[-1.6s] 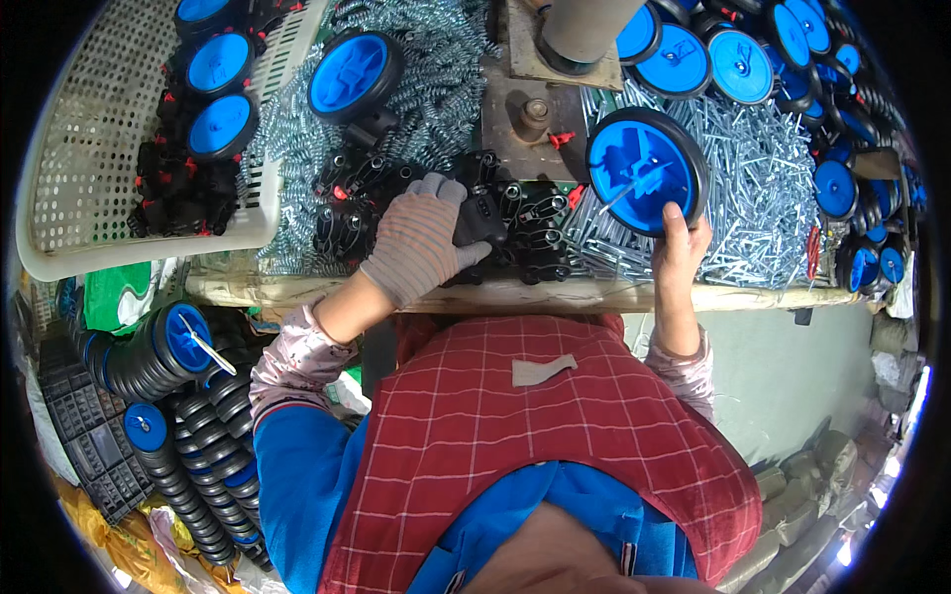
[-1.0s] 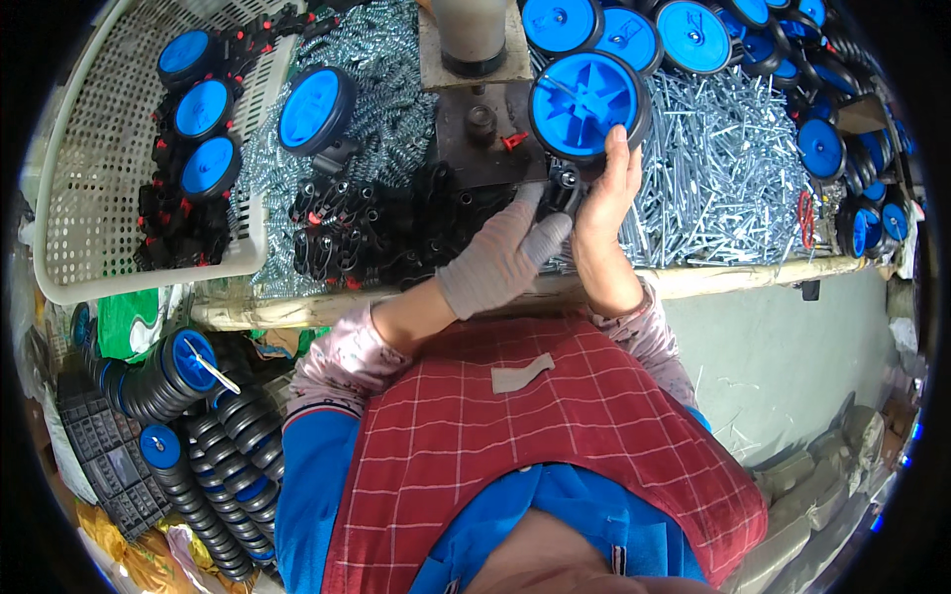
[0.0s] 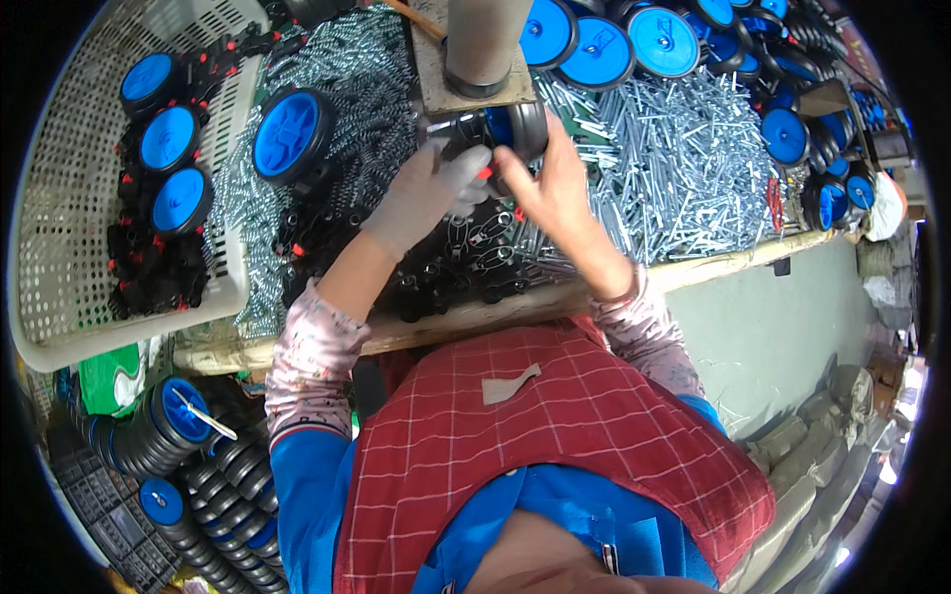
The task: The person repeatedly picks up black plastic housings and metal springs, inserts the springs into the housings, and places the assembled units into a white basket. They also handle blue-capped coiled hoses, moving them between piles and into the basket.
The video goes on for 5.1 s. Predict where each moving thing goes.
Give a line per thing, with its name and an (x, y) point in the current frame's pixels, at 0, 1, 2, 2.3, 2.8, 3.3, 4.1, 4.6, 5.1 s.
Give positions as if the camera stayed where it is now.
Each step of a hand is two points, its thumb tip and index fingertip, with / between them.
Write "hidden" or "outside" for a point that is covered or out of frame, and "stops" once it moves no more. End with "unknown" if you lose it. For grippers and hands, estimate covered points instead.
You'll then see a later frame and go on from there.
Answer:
blue wheel with black tire: (293, 135) (424, 181) (456, 193) (505, 214) (612, 189) (568, 140) (558, 130) (556, 140) (560, 125)
black plastic housing: hidden hidden hidden hidden hidden (422, 174) (474, 130) (466, 126) (469, 123)
metal axle pin: hidden hidden (568, 119) (537, 205) (578, 234) (539, 138) (518, 127) (521, 135) (519, 121)
left hand: (484, 156)/(479, 160) (377, 177)/(381, 162) (413, 192)/(430, 170) (468, 211)/(480, 189) (449, 217)/(411, 196) (436, 206)/(400, 166) (494, 153)/(480, 160) (493, 132)/(494, 155) (490, 130)/(486, 164)
right hand: (498, 157)/(536, 100) (563, 88)/(564, 87) (580, 98)/(585, 91) (551, 213)/(537, 159) (629, 223)/(631, 186) (596, 145)/(587, 138) (565, 146)/(565, 134) (572, 151)/(566, 138) (567, 142)/(569, 127)

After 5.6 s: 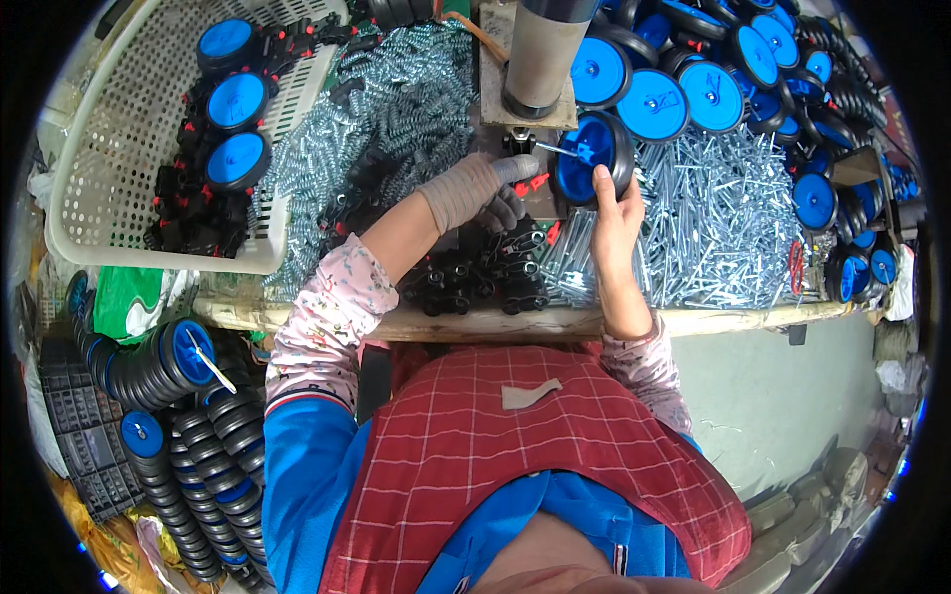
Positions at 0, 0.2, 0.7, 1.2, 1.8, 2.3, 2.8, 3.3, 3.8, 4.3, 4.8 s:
blue wheel with black tire: (593, 159) (564, 155) (599, 172) hidden hidden hidden hidden hidden hidden hidden hidden
blue wheel with black tire: hidden hidden outside outside (325, 152) (421, 193) (507, 259) (606, 210) (607, 176) (603, 158) (552, 165)
blue wheel with black tire: hidden hidden outside outside (299, 136) (314, 141) stops
blue wheel with black tire: hidden hidden outside outside (281, 120) (283, 129) stops
black plastic housing: hidden hidden hidden hidden hidden hidden (371, 172) (376, 177) (535, 186) (515, 142) (512, 149)
metal axle pin: hidden hidden hidden hidden hidden (612, 196) (596, 220) (581, 241) (591, 163) (577, 143) hidden
left hand: (537, 157)/(525, 187) (532, 159)/(523, 188) (427, 74)/(412, 71) outside (290, 171)/(276, 117) (384, 231)/(394, 209) (489, 286)/(494, 280) (378, 190)/(360, 170) (537, 212)/(512, 177) (533, 160)/(524, 174) (522, 167)/(515, 174)
right hand: (600, 168)/(598, 161) (554, 171)/(576, 146) (615, 142)/(624, 132) (744, 166)/(732, 155) (695, 167)/(690, 159) (629, 206)/(623, 187) (526, 323)/(491, 255) (627, 236)/(627, 220) (642, 196)/(631, 178) (619, 169)/(615, 160) (533, 181)/(583, 138)

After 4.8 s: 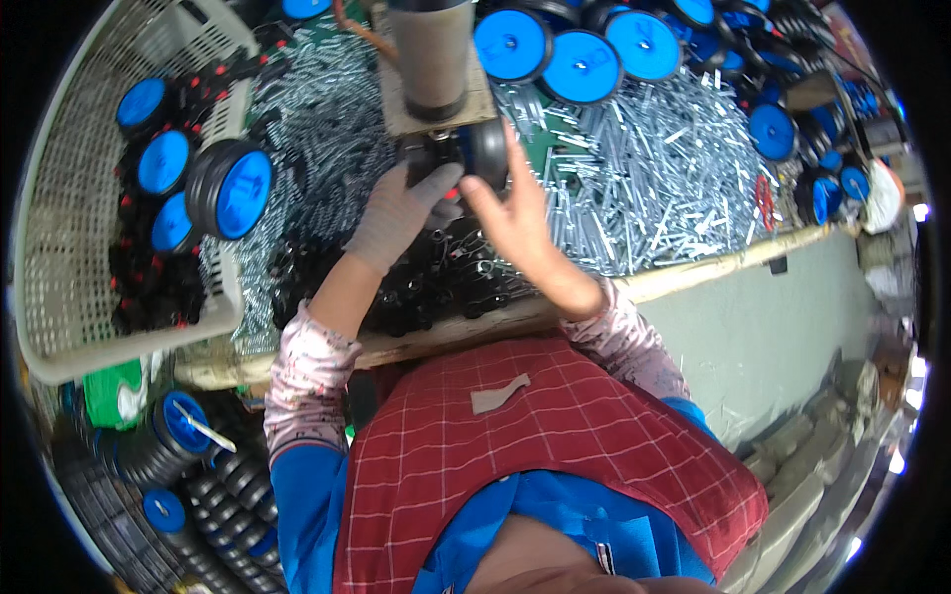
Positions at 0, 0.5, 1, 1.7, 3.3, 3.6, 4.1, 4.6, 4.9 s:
blue wheel with black tire: (484, 156) hidden hidden (748, 78) stops
blue wheel with black tire: (239, 192) (246, 185) (253, 190) (388, 262) (543, 138) (510, 141) (506, 115) (636, 82) (733, 66)
blue wheel with black tire: (207, 184) (213, 171) (227, 167) (249, 154) (249, 154) (249, 154) (252, 146) (265, 180) (406, 233)
black plastic housing: hidden hidden hidden hidden (436, 144) (440, 148) (452, 157) (643, 100) hidden
metal axle pin: hidden hidden hidden hidden (505, 133) (474, 140) hidden hidden hidden
left hand: (453, 167)/(449, 173) (238, 186)/(180, 161) (225, 206)/(203, 181) (371, 283)/(365, 282) (460, 159)/(457, 167) (461, 162)/(459, 172) (274, 171)/(245, 162) (255, 197)/(228, 181) (348, 240)/(349, 208)
right hand: (467, 178)/(513, 120) (751, 70)/(720, 50) (664, 150)/(669, 146) (439, 262)/(394, 243) (552, 154)/(552, 144) (495, 173)/(522, 134) (498, 156)/(520, 122) (681, 91)/(665, 84) (653, 146)/(659, 146)

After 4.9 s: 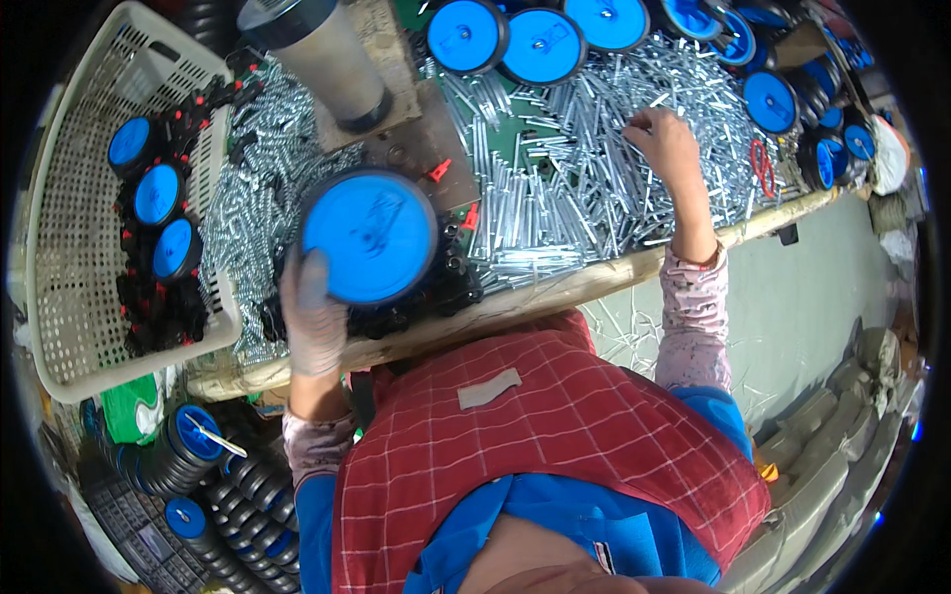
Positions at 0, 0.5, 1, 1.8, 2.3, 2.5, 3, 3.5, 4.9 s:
blue wheel with black tire: (369, 238) (424, 226) (477, 220) (469, 132) (503, 123) (488, 128) (473, 134) hidden (654, 28)
blue wheel with black tire: (175, 249) (175, 249) (175, 249) (175, 249) (175, 249) (175, 249) (175, 249) (167, 235) (515, 150)
black plastic housing: hidden hidden hidden (463, 219) (400, 147) (398, 148) (430, 155) hidden (678, 46)
metal axle pin: hidden (464, 186) (453, 278) (445, 125) (458, 122) (441, 135) hidden hidden hidden
left hand: (314, 251)/(317, 219) (391, 240)/(402, 205) (312, 265)/(312, 247) (459, 235)/(423, 194) (428, 156)/(415, 153) (427, 152)/(412, 147) (251, 199)/(242, 191) (169, 247)/(158, 234) (324, 256)/(302, 246)
right hand: (630, 119)/(637, 119) (469, 200)/(457, 174) (494, 259)/(490, 193) (510, 140)/(502, 126) (515, 138)/(514, 126) (483, 150)/(498, 124) (457, 160)/(478, 116) (597, 109)/(596, 113) (563, 163)/(559, 143)

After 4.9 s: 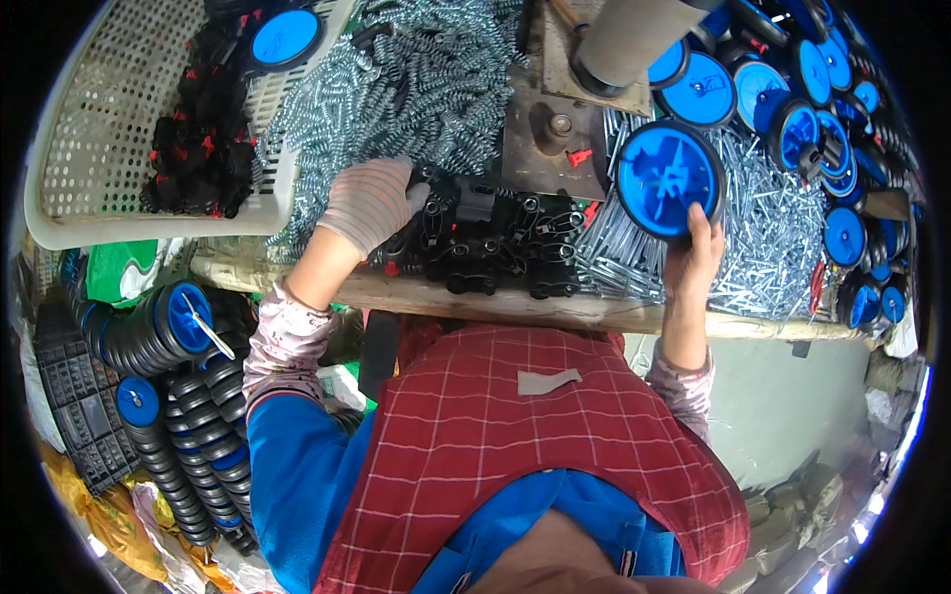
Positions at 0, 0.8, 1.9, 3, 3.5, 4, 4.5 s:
blue wheel with black tire: (669, 180) (671, 154) hidden hidden hidden hidden hidden
blue wheel with black tire: (285, 39) (285, 39) (297, 34) (539, 202) (591, 247) (660, 197) (668, 204)
metal axle pin: (676, 160) (620, 129) hidden hidden hidden hidden hidden
metal axle pin: hidden hidden hidden (581, 221) (615, 217) (638, 215) (618, 211)
left hand: (424, 184)/(402, 163) (590, 137)/(567, 129) (261, 50)/(261, 57) (474, 208)/(465, 165) (554, 251)/(571, 222) (499, 222)/(471, 179) (492, 197)/(467, 173)
right hand: (693, 209)/(690, 189) (663, 165)/(662, 153) (794, 157)/(777, 135) (607, 233)/(607, 215) (578, 354)/(562, 260) (681, 230)/(680, 218) (670, 220)/(665, 209)

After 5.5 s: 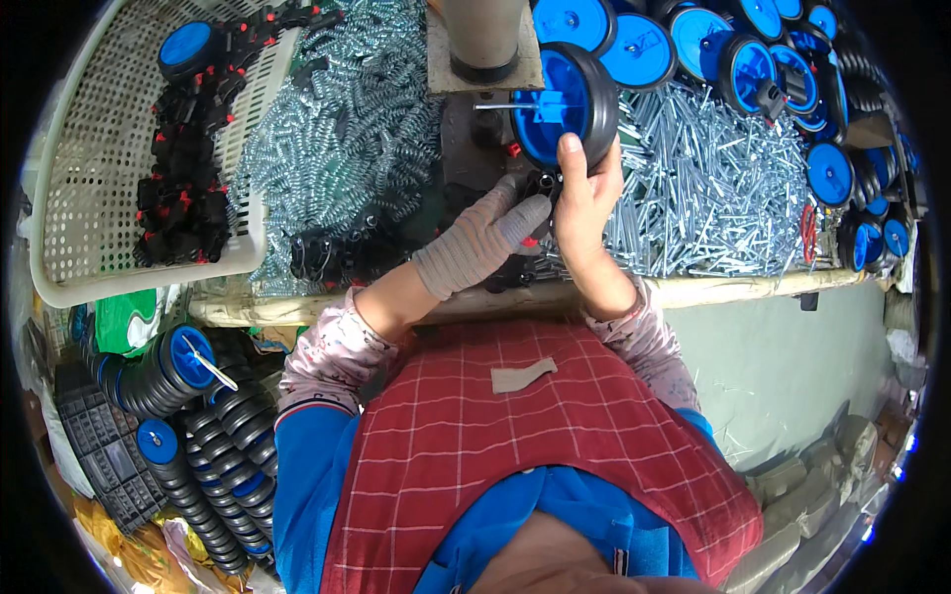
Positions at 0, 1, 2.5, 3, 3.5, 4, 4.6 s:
blue wheel with black tire: (187, 46) (187, 46) (345, 108) (368, 153) (463, 203) (602, 148) (596, 122)
blue wheel with black tire: hidden hidden (377, 130) (366, 132) (353, 136) stops
black plastic housing: (538, 193) (486, 117) hidden hidden hidden hidden hidden
black plastic housing: hidden hidden hidden hidden hidden (468, 210) (486, 116)
metal axle pin: hidden hidden hidden (618, 158) (591, 168) (561, 180) (564, 111)
left hand: (549, 240)/(548, 182) (518, 132)/(504, 125) (365, 164)/(351, 118) (359, 180)/(325, 146) (432, 193)/(454, 167) (470, 237)/(446, 186) (486, 146)/(485, 130)
right hand: (575, 134)/(580, 116) (532, 148)/(570, 98) (618, 178)/(623, 173) (628, 155)/(633, 148) (494, 220)/(474, 168) (615, 183)/(627, 158) (616, 139)/(612, 130)

